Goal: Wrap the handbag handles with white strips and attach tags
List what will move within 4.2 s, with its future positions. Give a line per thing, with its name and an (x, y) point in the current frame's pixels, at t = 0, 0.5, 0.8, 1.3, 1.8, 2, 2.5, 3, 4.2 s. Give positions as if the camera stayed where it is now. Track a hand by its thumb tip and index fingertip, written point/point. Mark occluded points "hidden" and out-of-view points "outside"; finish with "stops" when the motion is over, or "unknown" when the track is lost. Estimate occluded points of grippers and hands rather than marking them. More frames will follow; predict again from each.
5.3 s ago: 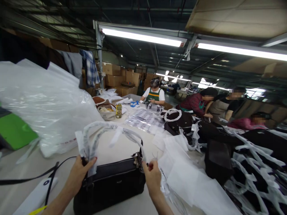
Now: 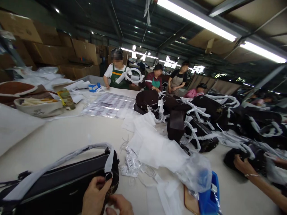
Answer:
leopard-print bag charm: (108, 198) (112, 197) (115, 196) (110, 202) (112, 201) (113, 202) (109, 201) (107, 202) (113, 206)
white wrapping sheet: (146, 149) (148, 151) (145, 161) (138, 187) (106, 202) (110, 202) (105, 203) (103, 206) (104, 200)

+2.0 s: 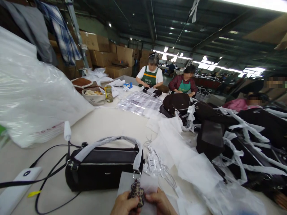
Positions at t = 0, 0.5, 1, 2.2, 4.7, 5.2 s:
left hand: (140, 195)/(138, 197) (139, 189)/(135, 194) (119, 190)/(116, 188) (140, 181)/(143, 182) (141, 182)/(139, 176) (140, 179)/(139, 179)
right hand: (147, 198)/(139, 190) (149, 189)/(140, 188) (137, 194)/(136, 180) (136, 185)/(133, 179) (138, 174)/(138, 179) (149, 181)/(143, 175)

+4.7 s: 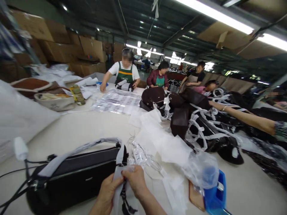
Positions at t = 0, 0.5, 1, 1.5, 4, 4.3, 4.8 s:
white wrapping sheet: (122, 188) (125, 185) (121, 185) (119, 185) (119, 188) (119, 188) (119, 178)
left hand: (125, 177)/(123, 173) (124, 176)/(123, 176) (126, 173)/(124, 171) (123, 171)/(123, 172) (122, 170)/(122, 175) (124, 171)/(123, 175) (122, 175)/(123, 173)
right hand: (122, 172)/(122, 176) (132, 174)/(127, 171) (123, 171)/(117, 169) (123, 169)/(119, 171) unknown

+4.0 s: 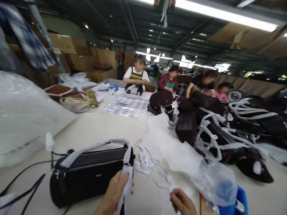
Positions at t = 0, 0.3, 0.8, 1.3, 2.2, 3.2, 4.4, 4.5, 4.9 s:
white wrapping sheet: (126, 188) (126, 188) (126, 178) (127, 177) (125, 187) (123, 197) stops
left hand: (130, 171)/(130, 176) (131, 172)/(130, 176) (129, 176)/(130, 174) (129, 175)/(120, 164) (129, 173)/(120, 162) (128, 174)/(127, 173) (124, 192)/(126, 194) (125, 192)/(126, 196) (124, 196)/(126, 195)

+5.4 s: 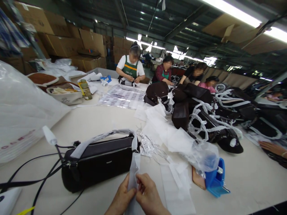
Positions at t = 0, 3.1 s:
white wrapping sheet: (134, 179) (140, 178)
left hand: (137, 189)/(138, 172) (144, 180)/(144, 183)
right hand: (140, 193)/(133, 182) (169, 180)/(167, 186)

